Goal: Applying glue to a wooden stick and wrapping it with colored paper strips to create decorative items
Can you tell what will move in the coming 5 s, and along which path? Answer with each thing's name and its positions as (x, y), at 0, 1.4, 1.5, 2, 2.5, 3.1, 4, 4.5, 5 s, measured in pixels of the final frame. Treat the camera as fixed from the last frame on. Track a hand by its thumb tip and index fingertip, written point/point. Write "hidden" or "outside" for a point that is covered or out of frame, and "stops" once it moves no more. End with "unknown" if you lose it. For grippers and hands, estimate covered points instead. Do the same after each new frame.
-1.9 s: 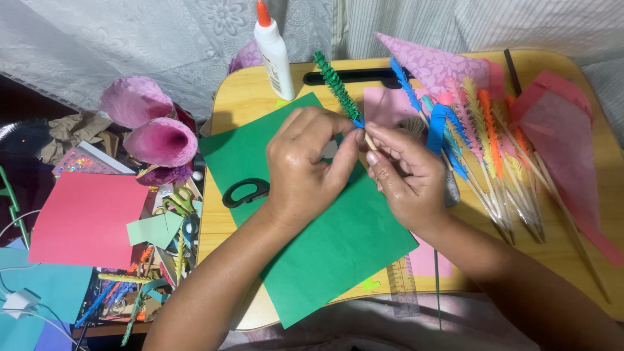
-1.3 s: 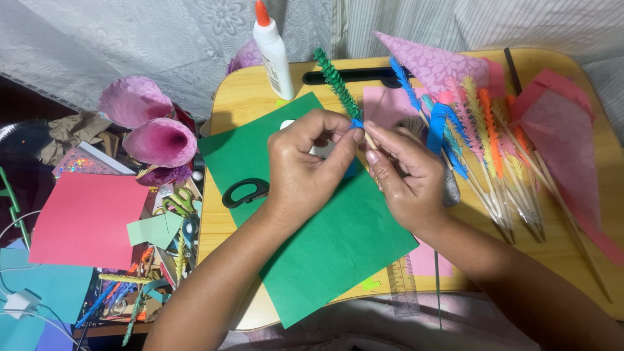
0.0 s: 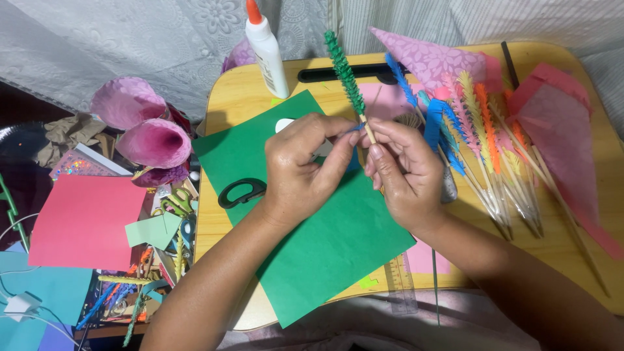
wooden stick with green paper fringe: (366, 125) (368, 120) (369, 119) (372, 119) (379, 112) (382, 108) (373, 114) (375, 116) (370, 118)
blue fringed paper strip: (352, 158) (364, 199) (376, 219) stops
white glue bottle with orange cap: (266, 54) (266, 54) (266, 54) (266, 54) (245, 29) (272, 80) (245, 62) (249, 66) (277, 68)
left hand: (358, 131)/(358, 131) (343, 131)/(341, 132) (299, 81)/(291, 91) (302, 62)/(217, 28) (252, 19)/(241, 15) (279, 77)/(253, 66) (271, 64)/(240, 49) (271, 67)/(268, 57) (300, 83)/(289, 63)
right hand: (374, 146)/(373, 122) (373, 142)/(370, 108) (373, 140)/(371, 106) (375, 136)/(373, 103) (378, 131)/(371, 112) (382, 127)/(377, 103) (375, 136)/(370, 114) (376, 137)/(378, 121) (370, 142)/(374, 116)

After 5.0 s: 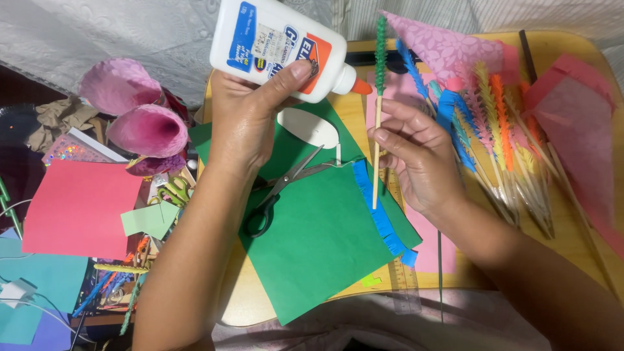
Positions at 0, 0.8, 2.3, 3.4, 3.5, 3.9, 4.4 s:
white glue bottle with orange cap: (285, 51) (306, 55) (318, 52) stops
left hand: (306, 69)/(294, 47) (319, 74)/(306, 55) (320, 74)/(305, 53) (323, 80)/(310, 60) (323, 79)/(310, 58) (317, 73)/(302, 52) (319, 78)/(307, 57)

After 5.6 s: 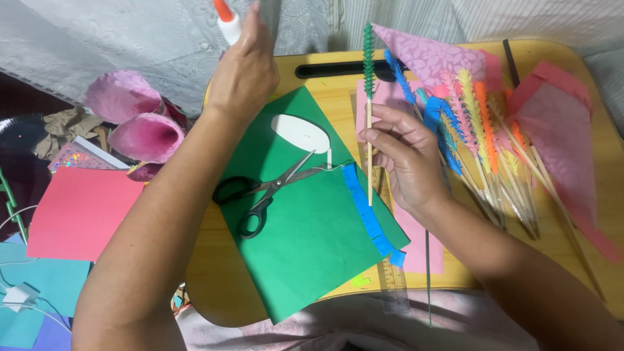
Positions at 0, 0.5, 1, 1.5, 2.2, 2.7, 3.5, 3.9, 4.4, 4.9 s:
wooden stick with green paper fringe: (370, 113) (368, 114) (382, 105) (388, 100) (381, 102) (375, 123) (378, 123) (376, 124) (370, 124) (368, 128)
blue fringed paper strip: (369, 217) (369, 217) (373, 231) (376, 199) (349, 191) (322, 148) (319, 156) (306, 175) (316, 170) (331, 168)
white glue bottle with orange cap: (232, 32) (245, 54) stops
left hand: (255, 67)/(257, 53) (274, 77)/(275, 72) (364, 217)/(378, 208) (361, 193)/(376, 196) (356, 181)/(357, 162) (330, 137)/(327, 107) (338, 164)/(342, 158) (338, 153)/(340, 142) (345, 146)/(345, 133) (351, 139)/(348, 131)
right hand: (368, 135)/(372, 113) (367, 133)/(368, 111) (383, 119)/(383, 97) (387, 115)/(400, 95) (381, 120)/(387, 94) (359, 143)/(349, 118) (345, 165)/(347, 115) (376, 141)/(350, 115) (368, 138)/(355, 108) (369, 141)/(358, 116)

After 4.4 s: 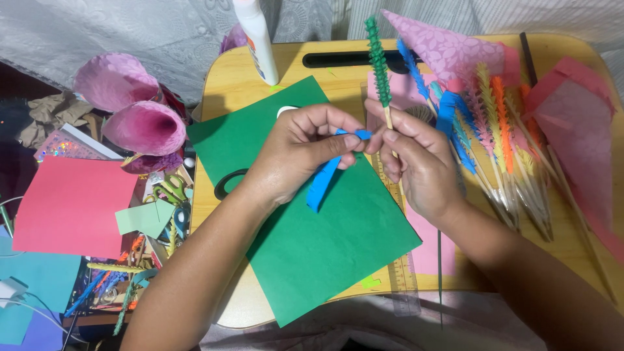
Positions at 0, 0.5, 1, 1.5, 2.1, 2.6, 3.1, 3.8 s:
wooden stick with green paper fringe: (388, 120) (384, 124) (382, 125) (378, 128) (377, 129) (378, 129) (381, 126) (393, 113)
blue fringed paper strip: (329, 168) (344, 166) (348, 164) (352, 163) (352, 163) (351, 164) (355, 162) (365, 135)
left hand: (362, 143)/(363, 129) (368, 136)/(364, 126) (374, 134)/(368, 123) (376, 132)/(368, 124) (379, 130)/(372, 123) (379, 131)/(372, 124) (381, 140)/(367, 107) (375, 150)/(368, 134)
right hand: (386, 135)/(371, 103) (386, 138)/(374, 110) (382, 138)/(381, 116) (380, 140)/(385, 131) (380, 141)/(380, 124) (379, 142)/(378, 123) (378, 143)/(382, 117) (392, 133)/(397, 108)

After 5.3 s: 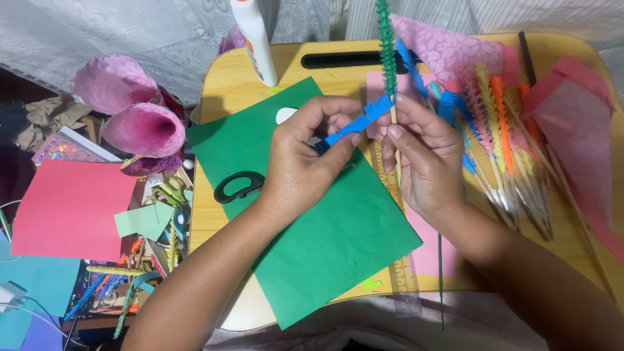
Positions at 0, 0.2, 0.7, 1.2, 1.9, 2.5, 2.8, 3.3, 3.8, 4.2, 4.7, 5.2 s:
wooden stick with green paper fringe: (393, 110) (392, 113) (381, 125) (385, 120) (387, 119) (385, 121) (381, 124) (382, 123) (386, 123) (384, 124) stops
blue fringed paper strip: (355, 126) (355, 126) (365, 139) (367, 139) (376, 134) (374, 136) (368, 132) (369, 133) (368, 128) (367, 129) (367, 128) (364, 134)
left hand: (364, 137)/(363, 108) (356, 138)/(359, 110) (380, 139)/(374, 118) (383, 142)/(380, 117) (381, 151)/(380, 111) (386, 156)/(380, 112) (376, 141)/(374, 114) (379, 145)/(374, 113) (367, 137)/(366, 134) (363, 137)/(366, 134) (362, 134)/(361, 136) (367, 134)/(364, 126)
right hand: (390, 129)/(396, 97) (388, 132)/(395, 98) (379, 142)/(385, 114) (385, 138)/(390, 108) (388, 141)/(393, 107) (382, 147)/(390, 113) (379, 145)/(386, 113) (381, 143)/(387, 111) (386, 141)/(392, 110) (384, 141)/(391, 111) (385, 142)/(390, 115) (384, 143)/(386, 116)

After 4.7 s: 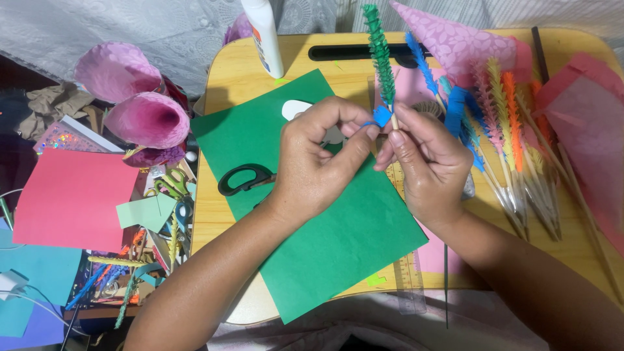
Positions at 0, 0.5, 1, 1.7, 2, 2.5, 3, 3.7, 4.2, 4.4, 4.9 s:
wooden stick with green paper fringe: (393, 118) (391, 121) (386, 124) (384, 126) (388, 123) (385, 120) (382, 124) (382, 123) (384, 122) (381, 123) (374, 127)
blue fringed paper strip: (377, 121) (374, 127) (368, 122) (362, 124) (387, 136) (377, 162) (373, 162) (370, 160) (374, 167) (372, 168) (364, 157)
left hand: (373, 128)/(371, 129) (377, 128)/(375, 119) (371, 123)/(372, 122) (370, 124)/(365, 113) (371, 138)/(371, 111) (369, 120)/(369, 109) (375, 128)/(374, 126) (375, 125)/(373, 124) (378, 129)/(374, 126) (377, 129)/(373, 125) (372, 130)/(365, 129)
right hand: (394, 137)/(401, 109) (393, 138)/(397, 110) (389, 141)/(390, 112) (389, 142)/(388, 114) (391, 145)/(393, 114) (395, 148)/(390, 114) (392, 150)/(387, 120) (390, 153)/(390, 119) (394, 151)/(392, 120) (392, 151)/(389, 121) (384, 151)/(382, 123)

